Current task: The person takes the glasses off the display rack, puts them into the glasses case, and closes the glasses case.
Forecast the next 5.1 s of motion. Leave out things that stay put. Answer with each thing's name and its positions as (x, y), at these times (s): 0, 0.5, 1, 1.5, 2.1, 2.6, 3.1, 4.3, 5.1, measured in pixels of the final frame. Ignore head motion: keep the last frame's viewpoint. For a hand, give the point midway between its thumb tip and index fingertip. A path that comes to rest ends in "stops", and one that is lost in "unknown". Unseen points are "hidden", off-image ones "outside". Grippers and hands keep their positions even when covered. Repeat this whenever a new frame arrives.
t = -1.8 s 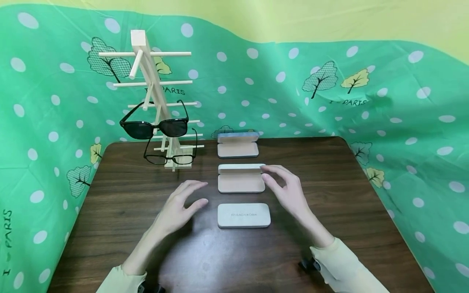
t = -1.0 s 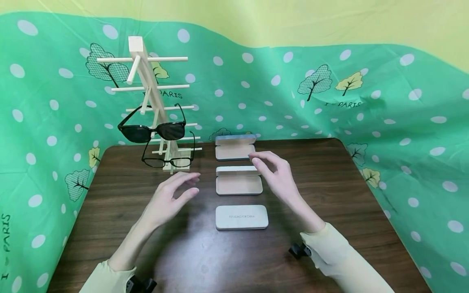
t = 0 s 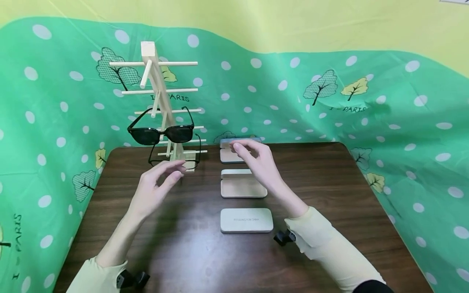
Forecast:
black sunglasses: (162, 133) (162, 133) (162, 133) (162, 133) (162, 133) (162, 133) (162, 134) (164, 142) (179, 151)
left hand: (188, 168) (175, 161) (158, 153) (142, 145) (132, 136) (134, 132) (139, 132) (135, 142) (149, 156)
right hand: (239, 145) (227, 137) (219, 131) (213, 127) (203, 123) (198, 126) (196, 126) (200, 130) (215, 135)

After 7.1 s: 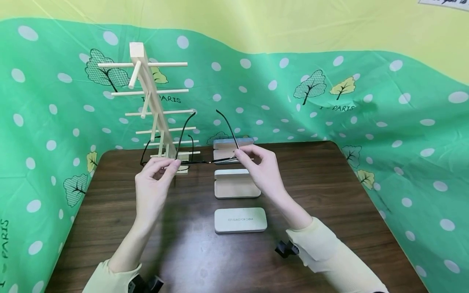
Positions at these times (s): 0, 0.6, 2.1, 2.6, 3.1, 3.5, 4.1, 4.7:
black sunglasses: (210, 163) (214, 164) (218, 166) (220, 166) (220, 168) stops
left hand: (185, 162) (190, 162) (195, 161) (198, 161) (199, 158) stops
right hand: (242, 153) (246, 157) (251, 162) (252, 163) (251, 163) (252, 161) (255, 157) (256, 154)

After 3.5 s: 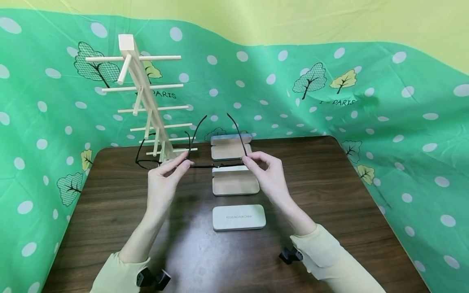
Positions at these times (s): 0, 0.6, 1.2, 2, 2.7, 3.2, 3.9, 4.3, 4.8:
black sunglasses: (218, 166) (219, 167) (220, 167) (223, 168) (225, 170) stops
left hand: (195, 156) (196, 157) (198, 156) (202, 158) (207, 163) (208, 164) (212, 166) stops
right hand: (250, 159) (252, 154) (254, 151) (255, 153) stops

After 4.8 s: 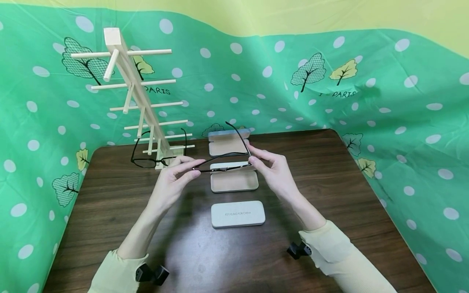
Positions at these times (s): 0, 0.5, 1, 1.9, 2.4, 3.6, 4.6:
black sunglasses: (223, 168) (222, 169) (222, 170) (224, 170) (226, 171) (231, 173) (233, 180)
left hand: (208, 167) (206, 167) (207, 167) (208, 167) (211, 166) (217, 170) (221, 176)
right hand: (255, 151) (253, 155) (253, 157) (255, 157) (255, 159) (259, 165) (258, 173)

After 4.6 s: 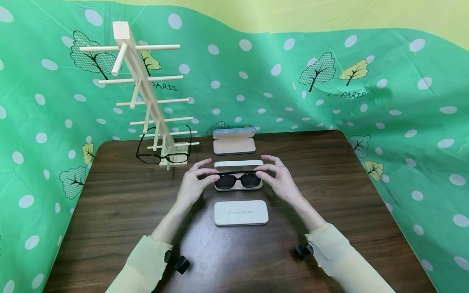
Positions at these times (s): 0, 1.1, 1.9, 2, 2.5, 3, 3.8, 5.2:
left hand: (226, 175) (226, 173) (227, 174) (226, 174) (226, 175) (221, 167) (223, 165) (225, 168)
right hand: (263, 172) (262, 172) (262, 173) (262, 172) (264, 172) (272, 168) (267, 161) (263, 166)

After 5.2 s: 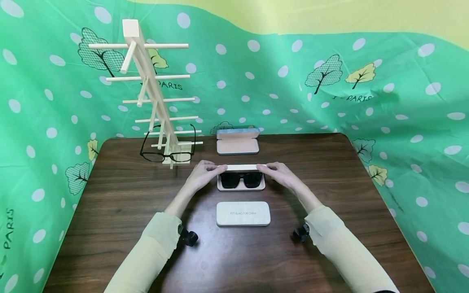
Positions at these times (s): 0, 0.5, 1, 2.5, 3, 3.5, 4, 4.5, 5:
left hand: (229, 168) (228, 170) (228, 171) (228, 175) (230, 180) (230, 180) (229, 181) (222, 177) (203, 178)
right hand: (267, 167) (267, 170) (267, 171) (267, 176) (266, 180) (265, 181) (265, 181) (266, 182) (264, 173)

